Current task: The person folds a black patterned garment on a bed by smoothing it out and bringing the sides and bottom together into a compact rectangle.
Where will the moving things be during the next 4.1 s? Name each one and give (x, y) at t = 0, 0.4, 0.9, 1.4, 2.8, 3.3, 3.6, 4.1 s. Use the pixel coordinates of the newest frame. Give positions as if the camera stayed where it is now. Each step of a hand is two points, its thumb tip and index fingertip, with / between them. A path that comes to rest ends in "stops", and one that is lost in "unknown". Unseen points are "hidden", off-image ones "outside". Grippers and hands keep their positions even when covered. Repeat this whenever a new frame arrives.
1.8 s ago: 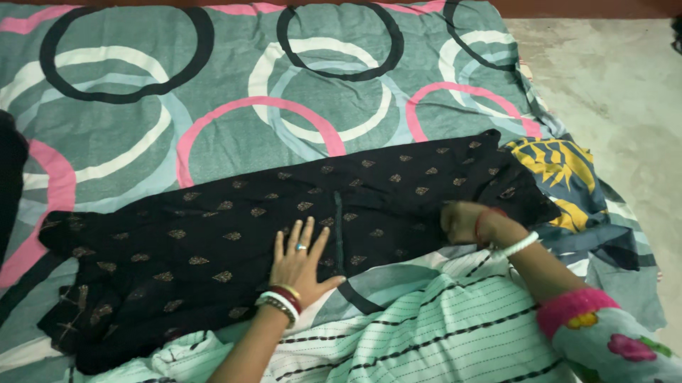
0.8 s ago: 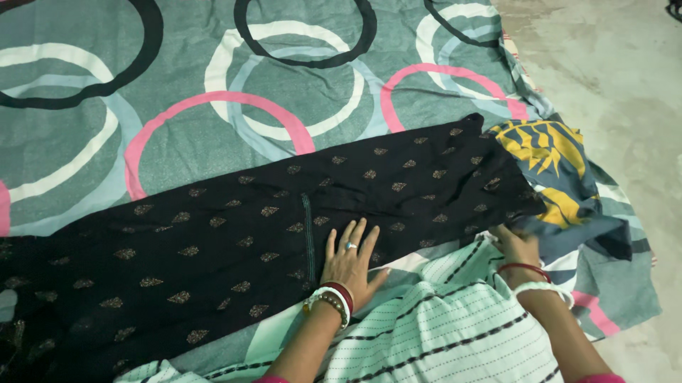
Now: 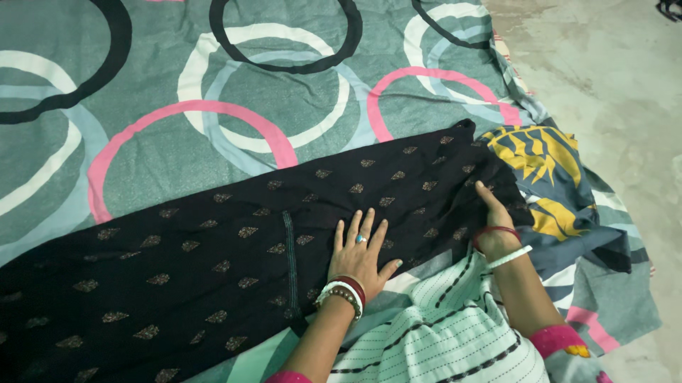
black garment with gold leaf pattern: (266, 259) (266, 257) (241, 267) (184, 271) (188, 281) (192, 283) (188, 283) (191, 265)
left hand: (398, 261)/(383, 219) (398, 259)/(384, 217) (328, 198)/(357, 197) (204, 236)/(224, 242) (222, 190)/(189, 189) (218, 194)/(209, 196) (212, 193)/(204, 195) (276, 253)/(255, 210)
right hand: (477, 183)/(469, 182) (467, 181)/(465, 179) (424, 149)/(428, 142) (286, 307)/(271, 259) (347, 196)/(356, 182) (336, 159)/(341, 151) (340, 149)/(345, 148) (341, 195)/(346, 166)

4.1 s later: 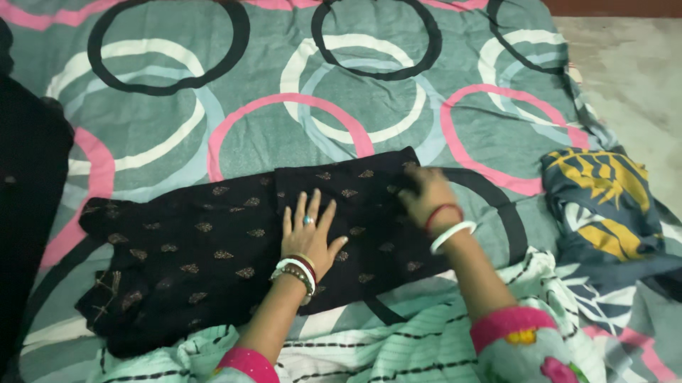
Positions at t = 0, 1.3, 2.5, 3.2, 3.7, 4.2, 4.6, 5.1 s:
black garment with gold leaf pattern: (266, 243) (263, 256) (269, 247) (262, 256) (261, 254) (270, 253) (269, 254) (273, 249)
left hand: (342, 238)/(327, 198) (342, 259)/(327, 224) (402, 161)/(393, 155) (363, 180)/(352, 174) (363, 182)/(356, 172) (349, 183)/(336, 165) (335, 183)/(325, 160) (335, 218)/(312, 181)
right hand: (402, 193)/(408, 168) (406, 217)/(415, 203) (434, 227)/(440, 230) (430, 262)/(442, 249) (435, 260)/(443, 235) (409, 243)/(413, 219) (358, 280)/(350, 249) (385, 256)/(389, 246)

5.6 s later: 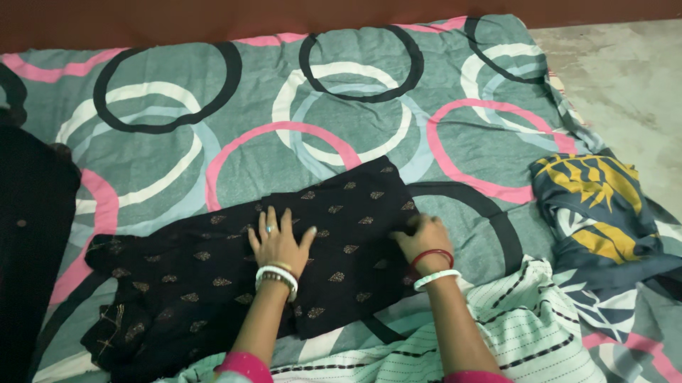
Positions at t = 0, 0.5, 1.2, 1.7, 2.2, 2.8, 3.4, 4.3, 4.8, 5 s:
left hand: (312, 232)/(287, 209) (320, 191)/(314, 188) (308, 194)/(299, 191) (318, 200)/(312, 187) (319, 222)/(290, 201) (305, 200)/(298, 198) (294, 205)/(286, 204) (289, 203)/(284, 199) (271, 206)/(263, 216) (276, 204)/(268, 211)
right hand: (395, 236)/(414, 225) (341, 274)/(335, 234) (333, 301)/(321, 254) (333, 298)/(321, 253) (331, 292)/(323, 251) (331, 291)/(325, 253) (333, 290)/(325, 253) stops

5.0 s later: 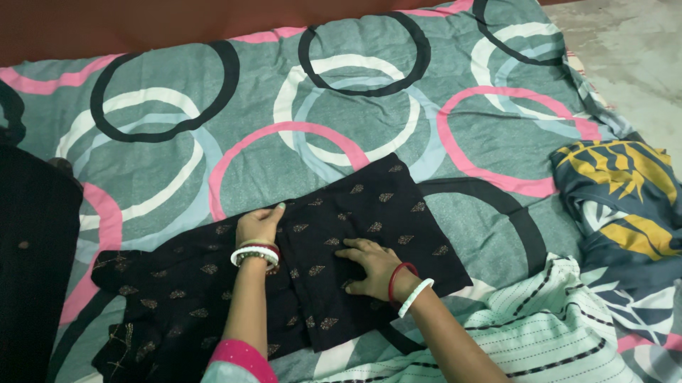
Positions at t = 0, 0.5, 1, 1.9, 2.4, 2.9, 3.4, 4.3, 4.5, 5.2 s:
left hand: (282, 207)/(275, 215) (280, 202)/(271, 207) (298, 223)/(280, 226) (312, 303)/(296, 260) (327, 299)/(302, 272) (335, 297)/(288, 260) (324, 291)/(319, 264) (348, 323)/(337, 266) (347, 321)/(338, 264) (351, 337)/(339, 263)
right hand: (348, 292)/(338, 254) (348, 292)/(337, 252) (348, 291)/(338, 251) (351, 284)/(342, 246) (358, 278)/(349, 241) (356, 276)/(349, 239) (357, 279)/(348, 242) (440, 239)/(458, 226) (443, 236)/(452, 225) (424, 199)/(422, 190)

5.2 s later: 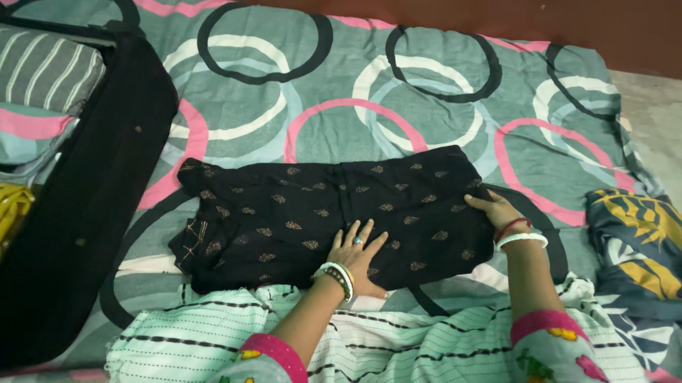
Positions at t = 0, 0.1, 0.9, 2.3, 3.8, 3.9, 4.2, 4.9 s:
black garment with gold leaf pattern: (336, 223) (336, 222) (374, 223) (381, 223) (392, 219) (394, 220) (400, 222) (394, 209)
left hand: (383, 295)/(385, 231) (382, 298)/(385, 231) (418, 287)/(419, 231) (303, 248)/(289, 235) (293, 171)/(286, 165) (295, 169)/(288, 164) (296, 165)/(287, 160) (303, 242)/(286, 205)
right hand: (468, 198)/(464, 193) (467, 198)/(464, 192) (500, 204)/(496, 199) (494, 204)/(505, 204) (367, 186)/(371, 176) (364, 188)/(367, 183) (369, 184)/(373, 183) (357, 234)/(355, 205)

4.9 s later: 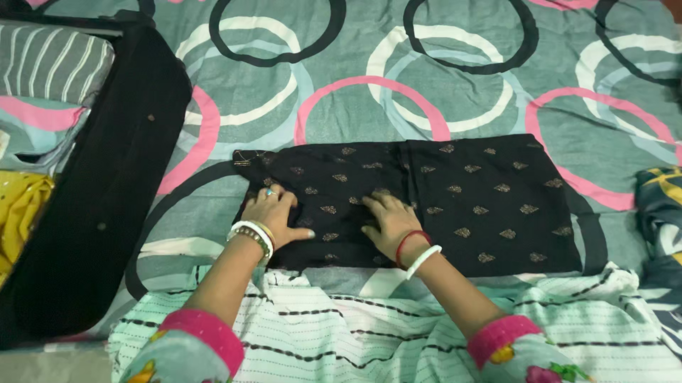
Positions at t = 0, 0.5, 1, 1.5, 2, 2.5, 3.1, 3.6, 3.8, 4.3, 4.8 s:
black garment with gold leaf pattern: (405, 204) (410, 201) (407, 198) (406, 203) (398, 208) (389, 213) (388, 211) (387, 213) (391, 212) (390, 211) (336, 196)
left hand: (308, 238)/(292, 200) (294, 260)/(295, 225) (283, 248)/(279, 235) (375, 239)/(357, 210) (452, 240)/(438, 198) (403, 144)/(387, 154) (419, 145)/(405, 149) (420, 161)/(393, 141) (471, 227)/(446, 185) (443, 199)/(432, 187) (258, 146)/(304, 167)
right hand: (365, 230)/(364, 199) (370, 264)/(361, 246) (375, 255)/(368, 244) (511, 180)/(527, 168) (542, 201)/(549, 199) (537, 173)/(545, 178) (532, 148)/(537, 150) (543, 162)/(550, 170) (539, 202)/(548, 205) (523, 170)/(518, 146) (280, 186)/(297, 158)

